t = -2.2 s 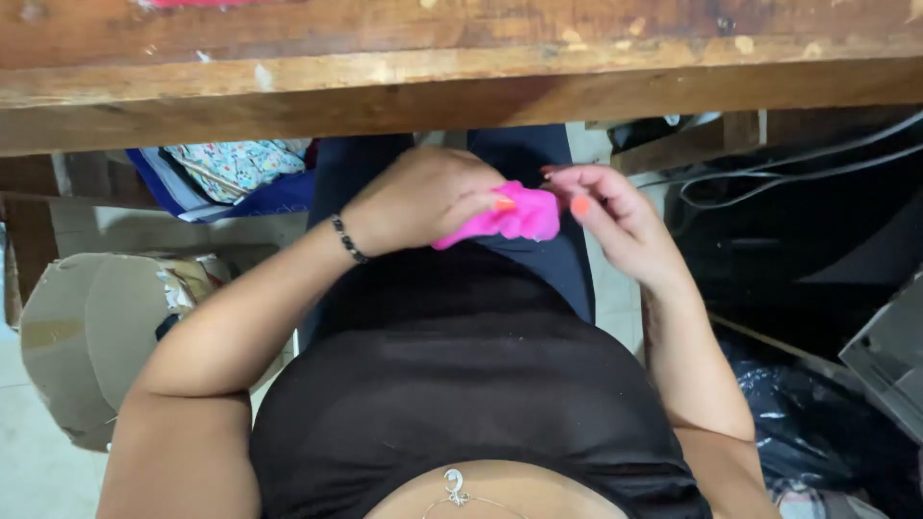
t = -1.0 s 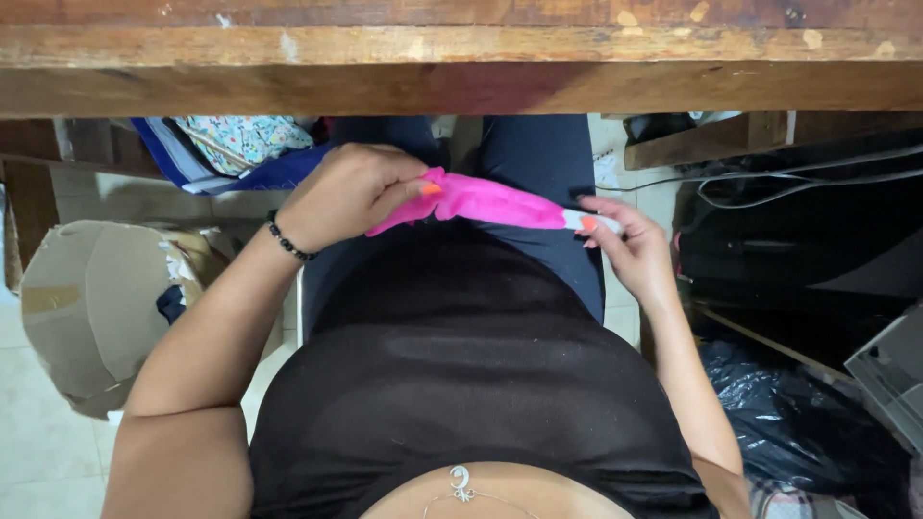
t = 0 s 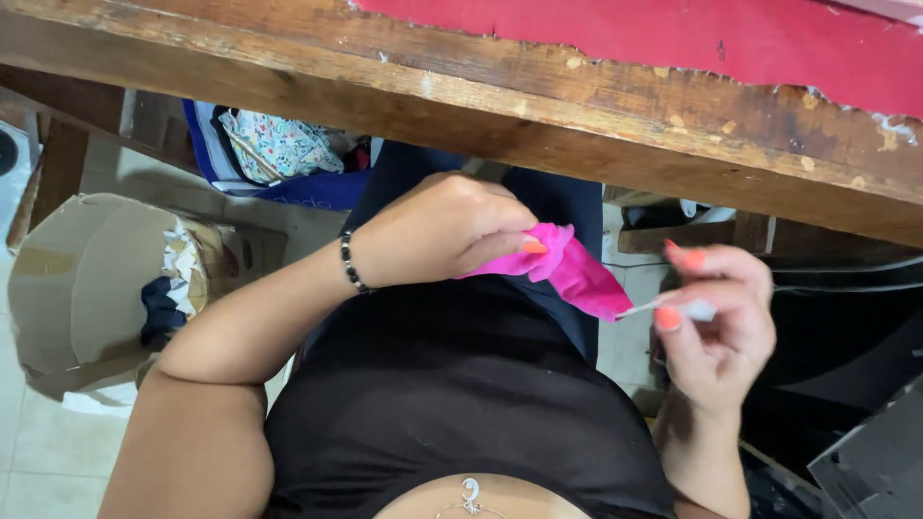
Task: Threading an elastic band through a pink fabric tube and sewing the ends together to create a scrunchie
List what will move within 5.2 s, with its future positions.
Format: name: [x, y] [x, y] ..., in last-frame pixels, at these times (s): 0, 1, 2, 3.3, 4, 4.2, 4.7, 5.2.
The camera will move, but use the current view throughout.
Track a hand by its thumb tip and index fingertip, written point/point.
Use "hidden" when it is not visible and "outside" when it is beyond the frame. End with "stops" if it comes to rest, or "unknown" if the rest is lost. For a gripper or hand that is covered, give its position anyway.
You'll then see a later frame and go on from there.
pink fabric tube: [560, 265] [546, 297] [562, 290] [551, 290] [555, 289] [564, 284] stops
white elastic band: [675, 307] [592, 292] [610, 301] [595, 304] [603, 302] [612, 298] stops
left hand: [535, 243]/[528, 244] [577, 313]/[574, 252] [556, 288]/[560, 284] [555, 292]/[553, 277] [555, 277]/[558, 269] [555, 282]/[556, 266] [551, 280]/[552, 277] [555, 281]/[560, 268]
right hand: [668, 310]/[670, 300] [561, 282]/[558, 260] [580, 288]/[580, 281] [565, 301]/[565, 266] [573, 288]/[574, 277] [590, 275]/[588, 268] [583, 286]/[584, 281] [591, 281]/[595, 277]

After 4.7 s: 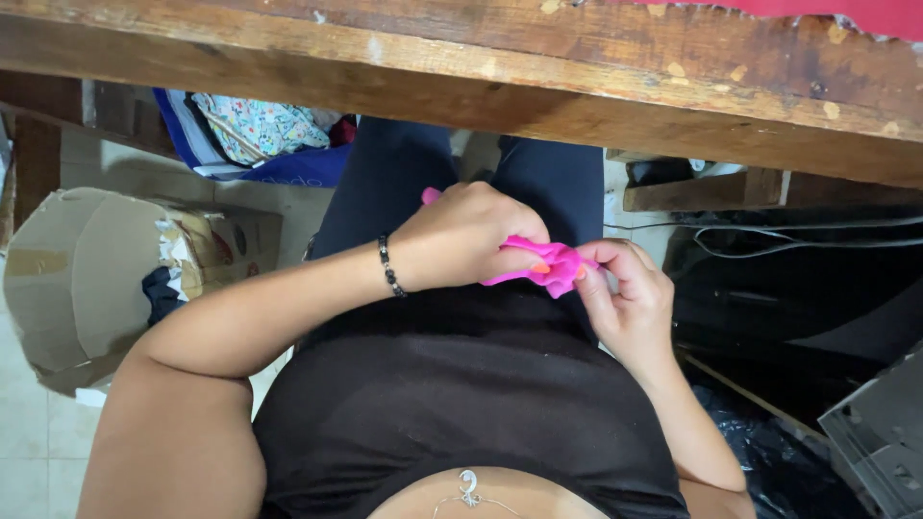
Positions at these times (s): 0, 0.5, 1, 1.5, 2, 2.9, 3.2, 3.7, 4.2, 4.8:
pink fabric tube: [555, 265] [558, 260] [564, 253] [551, 262] [568, 256] [565, 248] [565, 253] [568, 259] [559, 262] [552, 269]
left hand: [542, 260]/[543, 255] [546, 260]/[552, 246] [550, 255]/[554, 237] [555, 254]/[550, 241] [555, 254]/[556, 233] [536, 226]/[527, 227] [557, 250]/[551, 242] [559, 247]/[557, 235] [546, 247]/[553, 236] [549, 278]/[557, 213]
right hand: [577, 263]/[578, 258] [586, 258]/[591, 252] [593, 251]/[597, 245] [565, 262]/[565, 242] [592, 255]/[596, 246] [611, 258]/[618, 252] [547, 286]/[571, 218] [564, 267]/[567, 256] [561, 273]/[567, 266] [563, 275]/[570, 261]

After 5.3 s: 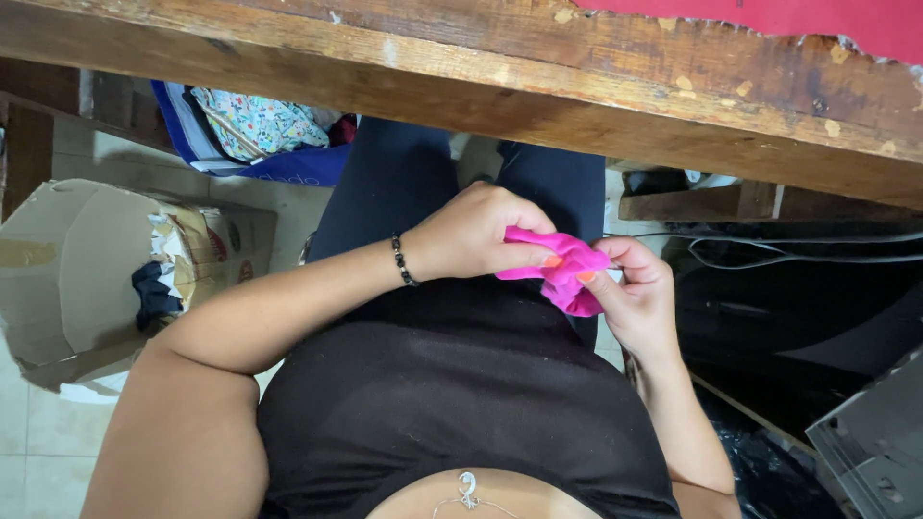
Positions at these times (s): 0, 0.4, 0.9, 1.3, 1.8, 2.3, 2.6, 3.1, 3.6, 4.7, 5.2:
pink fabric tube: [564, 265] [563, 272] [564, 274] [559, 252] [554, 241] [555, 250] [553, 271] [536, 281] [536, 273] [548, 269] [542, 281]
white elastic band: [614, 275] [603, 278] [606, 276] hidden hidden hidden hidden [577, 293] [582, 291] [592, 280] hidden
left hand: [554, 257]/[559, 242] [559, 262]/[553, 225] [556, 263]/[563, 255] [536, 228]/[535, 223] [528, 221]/[528, 218] [546, 235]/[547, 226] [541, 267]/[542, 251] [529, 278]/[530, 270] [537, 287]/[524, 252] [534, 268]/[535, 253] [526, 275]/[527, 277]
right hand: [584, 263]/[594, 257] [566, 273]/[572, 261] [566, 272]/[575, 259] [577, 279]/[594, 257] [584, 281]/[599, 250] [563, 255]/[560, 243] [571, 268]/[570, 263] [542, 284]/[546, 275] [552, 280]/[551, 268] [562, 263]/[561, 261] [555, 284]/[554, 283]

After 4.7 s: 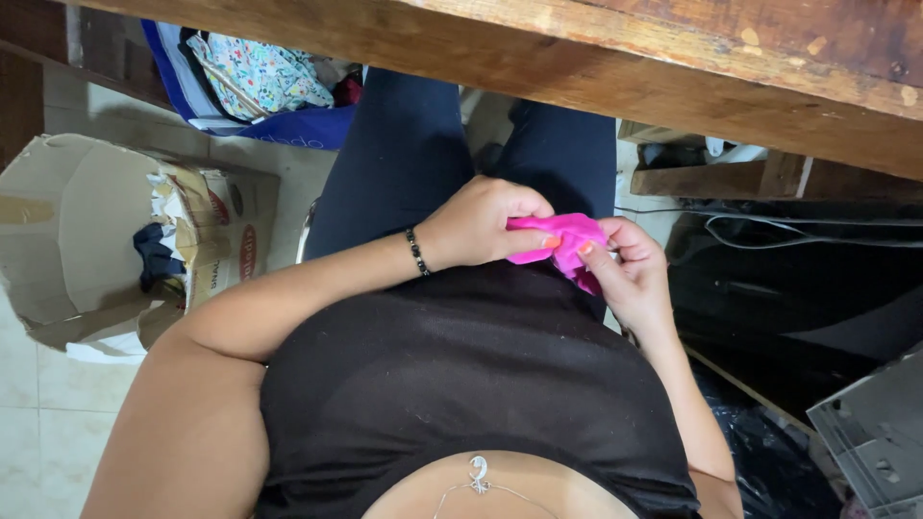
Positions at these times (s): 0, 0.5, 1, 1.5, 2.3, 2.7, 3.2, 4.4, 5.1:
pink fabric tube: [567, 242] [561, 255] [562, 263] [570, 234] [578, 235] [577, 248] [582, 230] [577, 252] [581, 233]
left hand: [553, 241]/[554, 225] [545, 248]/[544, 251] [556, 257]/[550, 255] [564, 226]/[563, 219] [566, 233]/[571, 215] [568, 244]/[575, 214] [572, 234]/[573, 203] [580, 260]/[585, 204] [570, 225]/[574, 222]
right hand: [583, 237]/[581, 235] [575, 258]/[574, 258] [570, 260]/[579, 255] [573, 250]/[581, 204] [584, 230]/[586, 226] [582, 243]/[584, 233] [600, 226]/[602, 219] [580, 240]/[580, 224] [593, 226]/[597, 219]

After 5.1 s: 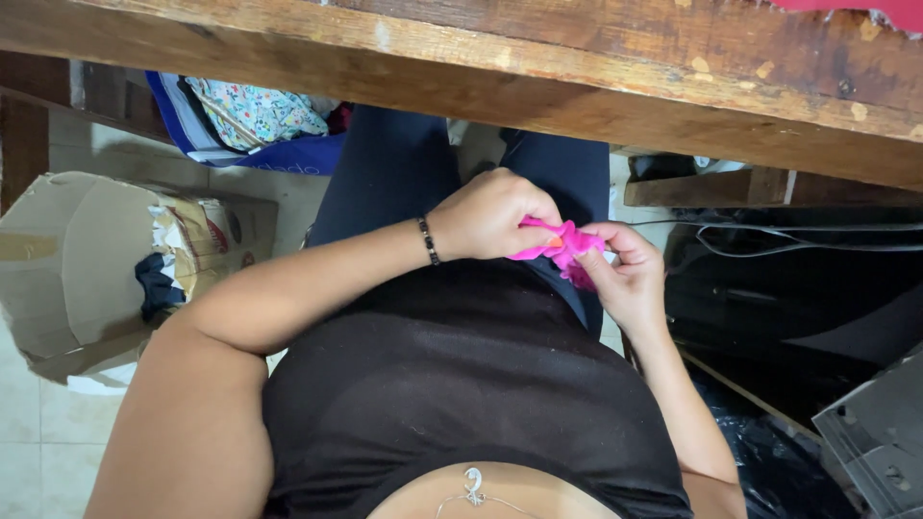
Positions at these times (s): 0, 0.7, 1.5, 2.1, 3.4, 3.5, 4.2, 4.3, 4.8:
pink fabric tube: [565, 247] [575, 247] [561, 223] [562, 219] [588, 224] [582, 231] [581, 227] [572, 231] [573, 226]
left hand: [554, 239]/[558, 236] [554, 223]/[559, 217] [581, 221]/[581, 180] [559, 240]/[557, 247] [584, 245]/[587, 242] [577, 243]/[584, 230] [572, 235]/[580, 196] [562, 236]/[566, 211] [551, 211]/[562, 197]
right hand: [577, 239]/[581, 231] [591, 256]/[614, 200] [577, 233]/[577, 236] [558, 258]/[578, 242] [581, 249]/[590, 246] [574, 252]/[585, 250] [581, 250]/[580, 244] [584, 248]/[580, 244] [569, 237]/[577, 226]

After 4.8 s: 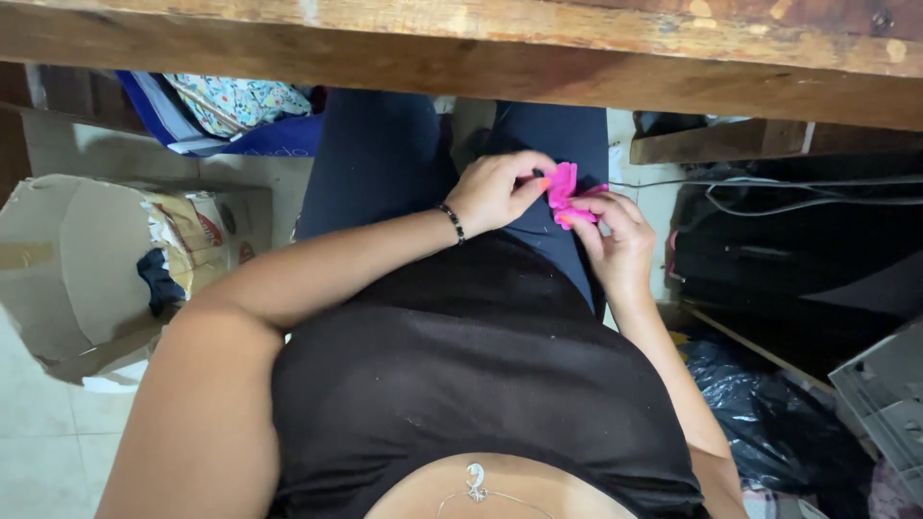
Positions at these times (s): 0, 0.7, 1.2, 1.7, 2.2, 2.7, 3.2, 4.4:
left hand: [545, 183]/[557, 167] [545, 182]/[549, 169] [540, 185]/[542, 177] [551, 203]/[559, 192] [550, 204]/[567, 197] [545, 203]/[557, 200] [543, 204]/[552, 201] [536, 172]/[546, 173]
right hand: [565, 212]/[572, 200] [568, 214]/[581, 199] [568, 215]/[584, 200] [576, 214]/[581, 204] [582, 209]/[593, 203] [579, 210]/[587, 202] [570, 218]/[578, 207] [565, 217]/[574, 218]

